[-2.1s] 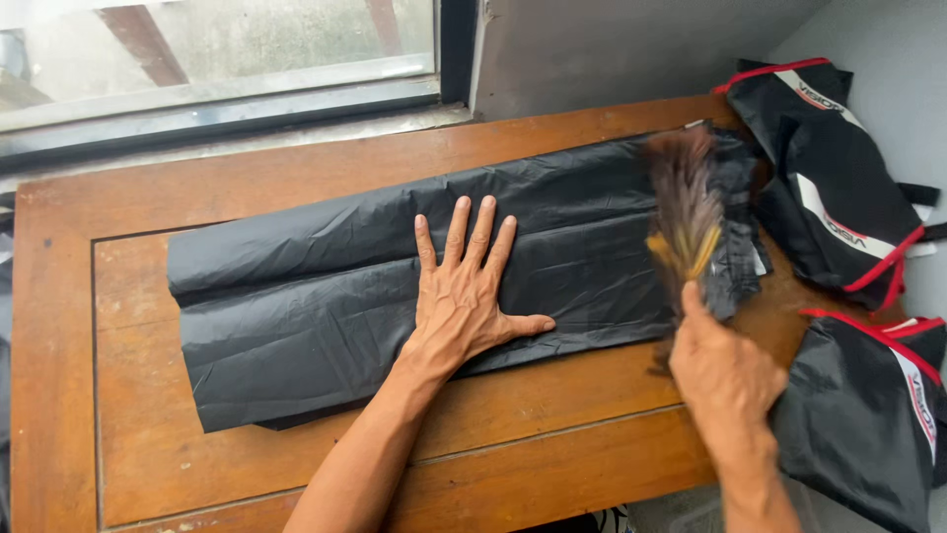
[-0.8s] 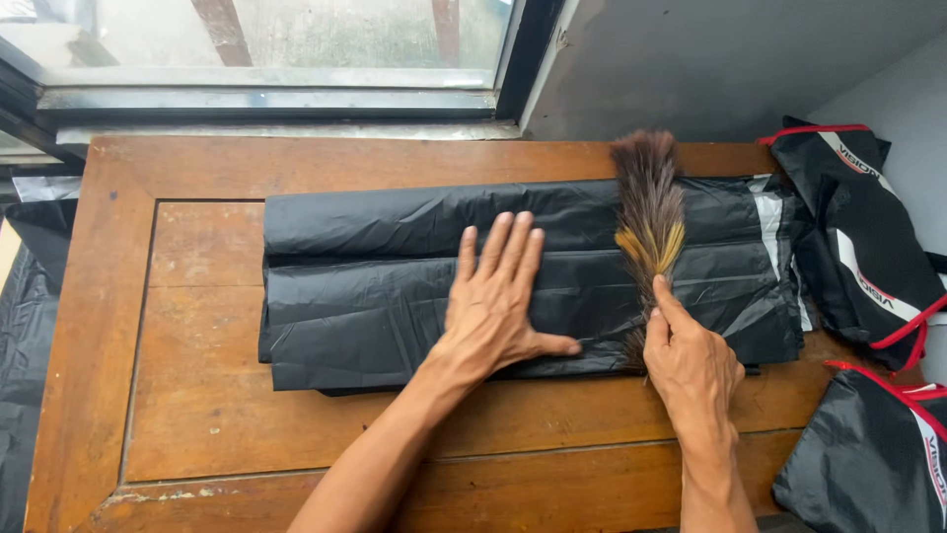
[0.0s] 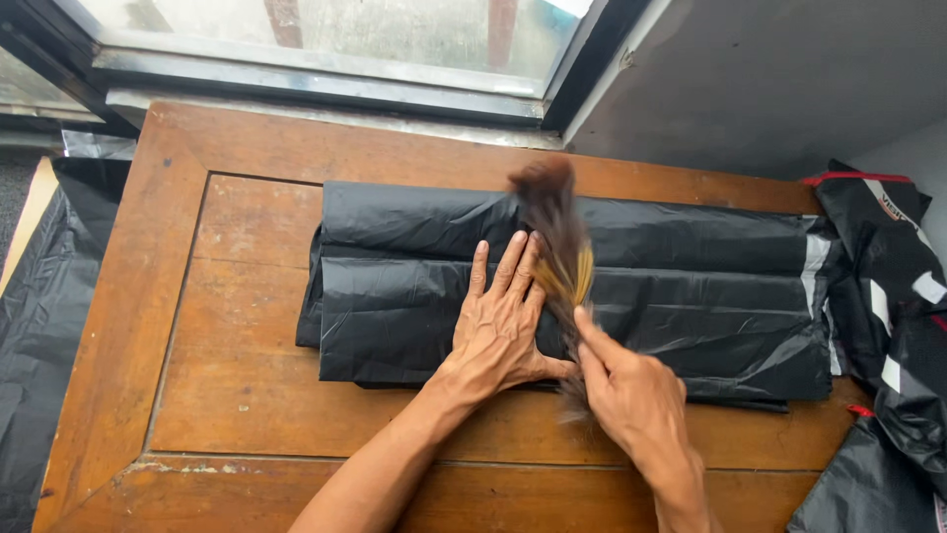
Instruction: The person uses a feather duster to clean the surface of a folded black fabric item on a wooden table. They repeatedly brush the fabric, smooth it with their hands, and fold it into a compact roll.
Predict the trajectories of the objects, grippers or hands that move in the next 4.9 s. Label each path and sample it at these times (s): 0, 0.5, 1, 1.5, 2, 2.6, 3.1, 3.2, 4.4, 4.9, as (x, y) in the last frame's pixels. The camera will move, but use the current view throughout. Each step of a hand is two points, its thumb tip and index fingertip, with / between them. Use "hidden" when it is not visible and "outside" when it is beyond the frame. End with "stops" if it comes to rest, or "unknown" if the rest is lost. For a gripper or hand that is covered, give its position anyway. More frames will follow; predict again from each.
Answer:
brown and yellow feather duster: (564, 278) (624, 291) (735, 310) (571, 338) (620, 335) (551, 280) (603, 258) (669, 257) (611, 310) (627, 279)
left hand: (581, 370)/(538, 278) (581, 379)/(559, 252) (585, 379)/(560, 253) (565, 378)/(551, 261) (589, 377)/(562, 254) stops
right hand: (586, 353)/(578, 313) (615, 365)/(624, 327) (722, 380)/(728, 344) (603, 432)/(600, 384) (639, 421)/(646, 379) (577, 360)/(564, 319) (640, 324)/(627, 288) (696, 322)/(686, 292) (654, 391)/(647, 347) (658, 357)/(646, 317)

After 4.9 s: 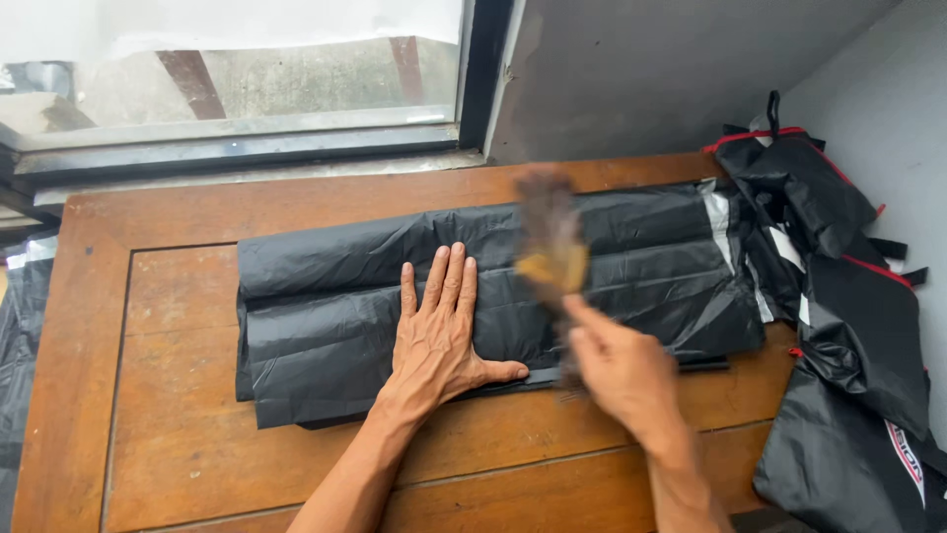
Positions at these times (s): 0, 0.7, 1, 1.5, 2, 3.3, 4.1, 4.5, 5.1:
brown and yellow feather duster: (555, 272) (339, 297) (594, 240) (671, 259) (665, 274) stops
left hand: (525, 375)/(474, 262) (483, 334)/(460, 269) (521, 380)/(468, 262) (523, 377)/(464, 258) (512, 373)/(472, 259) (335, 266)/(299, 219) (340, 270)/(303, 218) (345, 271)/(309, 218) (452, 311)/(421, 238)
right hand: (581, 340)/(566, 304) (386, 341)/(359, 322) (600, 307)/(598, 270) (612, 300)/(631, 270) (407, 267)/(430, 222) (384, 273)/(419, 218) (514, 306)/(566, 257) (393, 353)/(413, 281) (463, 327)/(486, 265)

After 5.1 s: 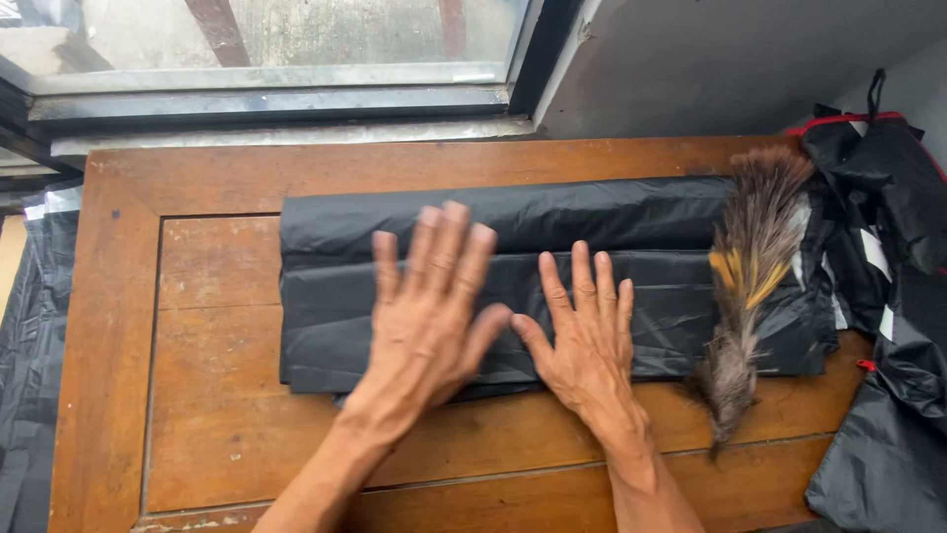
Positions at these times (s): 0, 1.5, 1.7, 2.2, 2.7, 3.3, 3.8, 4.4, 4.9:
brown and yellow feather duster: (744, 289) (744, 289) (744, 289) (831, 329) (637, 257) (613, 306) (820, 291) (806, 337) (806, 337)
left hand: (511, 308)/(486, 230) (546, 392)/(582, 380) (606, 432)/(583, 383) (632, 347)/(609, 247) (633, 349)/(607, 247) (624, 359)/(592, 266) (630, 362)/(602, 266) (634, 327)/(605, 263) (658, 341)/(614, 254)
right hand: (517, 323)/(546, 257) (710, 353)/(716, 305) (722, 352)/(733, 306) (814, 397)/(835, 358) (665, 306)/(648, 269) (660, 355)/(637, 320) (833, 354)/(846, 312) (599, 287)/(640, 218) (664, 215)/(726, 161)

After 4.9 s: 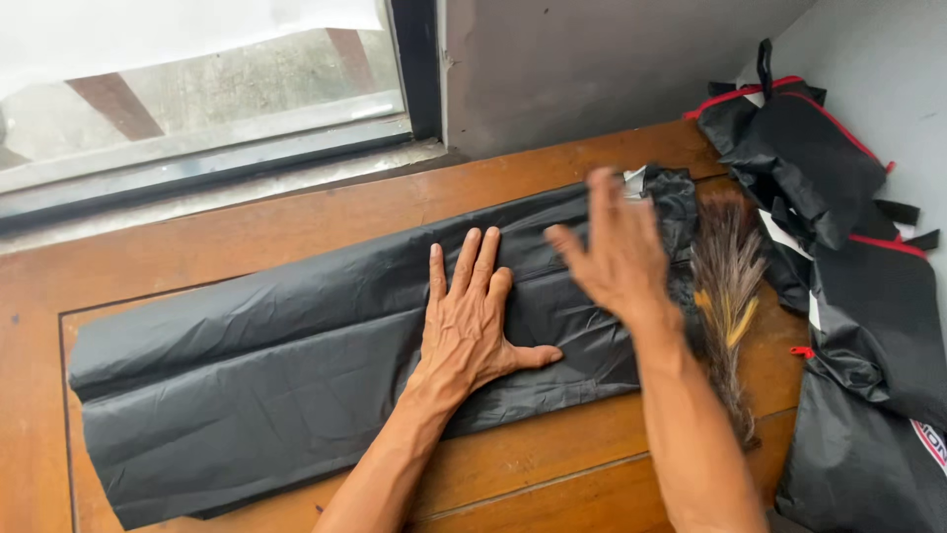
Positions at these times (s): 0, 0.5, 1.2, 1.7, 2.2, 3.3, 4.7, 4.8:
brown and yellow feather duster: (727, 315) (727, 315) (727, 315) (754, 340) (511, 295) (586, 300) (606, 275) (566, 276)
left hand: (560, 358)/(510, 275) (560, 360)/(510, 279) (570, 358)/(532, 253) (569, 364)/(533, 257) (545, 349)/(523, 271) (567, 371)/(527, 260) (521, 397)/(466, 275) (519, 394)/(460, 269)
right hand: (549, 229)/(598, 165) (562, 229)/(609, 169) (717, 320)/(734, 269) (742, 394)/(776, 339) (534, 323)/(518, 284) (590, 333)/(581, 293) (613, 305)/(598, 268) (573, 311)/(559, 270)

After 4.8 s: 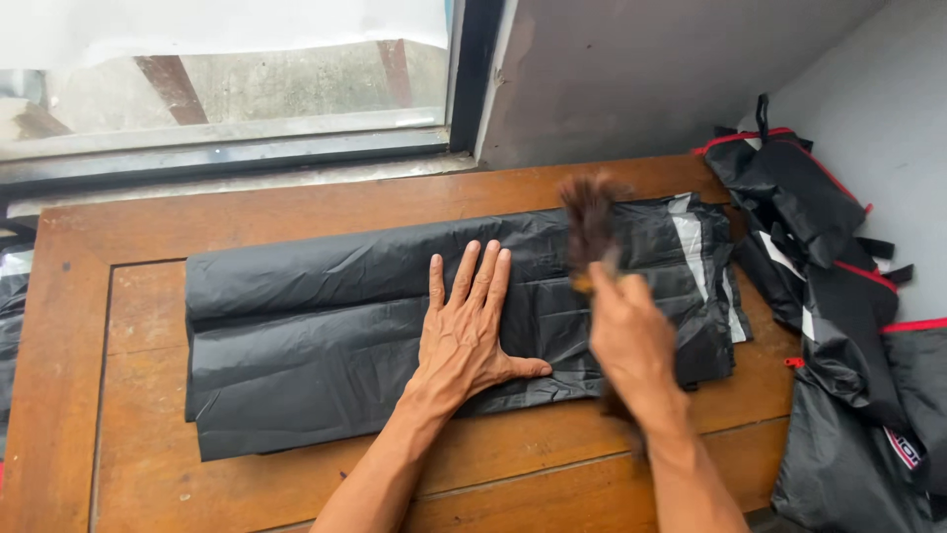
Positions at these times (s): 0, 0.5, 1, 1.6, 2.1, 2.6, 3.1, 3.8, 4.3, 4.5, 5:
brown and yellow feather duster: (595, 272) (647, 237) (660, 225) (662, 238) (745, 287) (750, 304) stops
folded black fabric with reflective stripe: (466, 323) (466, 323) (466, 323) (466, 323) (466, 323) (466, 323) (471, 337) (457, 393) (461, 361) (464, 356) (437, 357)
left hand: (548, 374)/(506, 252) (548, 374)/(501, 247) (548, 375)/(502, 249) (547, 374)/(495, 248) (553, 364)/(510, 253) (533, 435)/(553, 323) (438, 407)/(464, 362) (304, 456)/(285, 426) (361, 351)/(332, 337) (366, 330)/(328, 330) (336, 370)/(284, 329)
right hand: (601, 303)/(589, 266) (646, 269)/(641, 238) (659, 256)/(664, 227) (665, 266)/(665, 233) (728, 329)/(741, 287) (619, 362)/(604, 356) (676, 390)/(626, 354) (629, 404)/(613, 390) (605, 341)/(623, 332) (603, 331)/(627, 335) (581, 314)/(611, 335)

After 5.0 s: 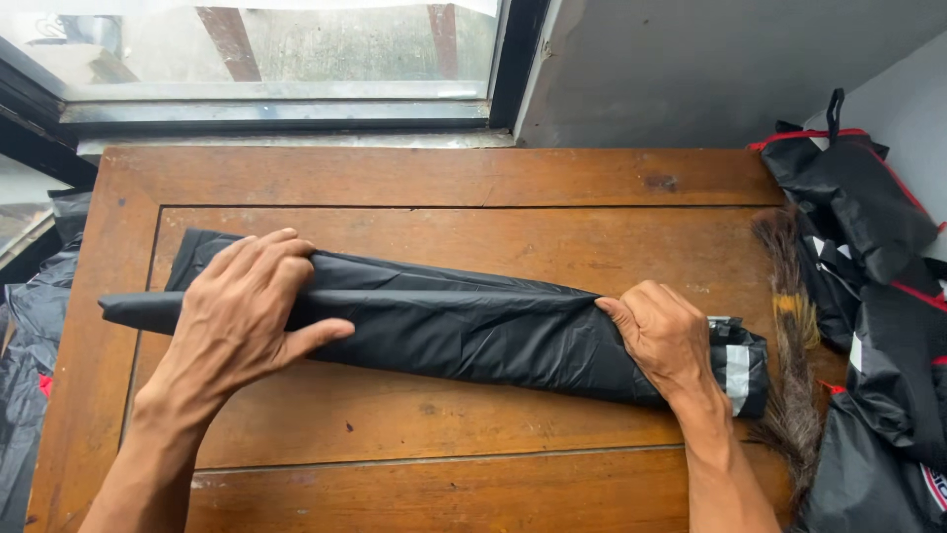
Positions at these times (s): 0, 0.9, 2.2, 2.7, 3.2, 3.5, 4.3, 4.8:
folded black fabric with reflective stripe: (451, 326) (424, 352) (455, 327) (506, 327) (503, 325) (492, 324) (486, 313) (498, 311)
left hand: (351, 323)/(306, 278) (532, 325)/(516, 306) (536, 285)/(526, 281) (537, 285)/(526, 281) (370, 287)/(343, 284) (364, 283)/(331, 290) (363, 281)/(339, 287) (477, 289)/(494, 262)
right hand: (603, 301)/(632, 326) (594, 288)/(619, 312) (642, 289)/(676, 248) (525, 325)/(557, 265) (524, 322)/(553, 265) (527, 319)/(551, 265) (413, 343)/(441, 271) (522, 299)/(570, 254)

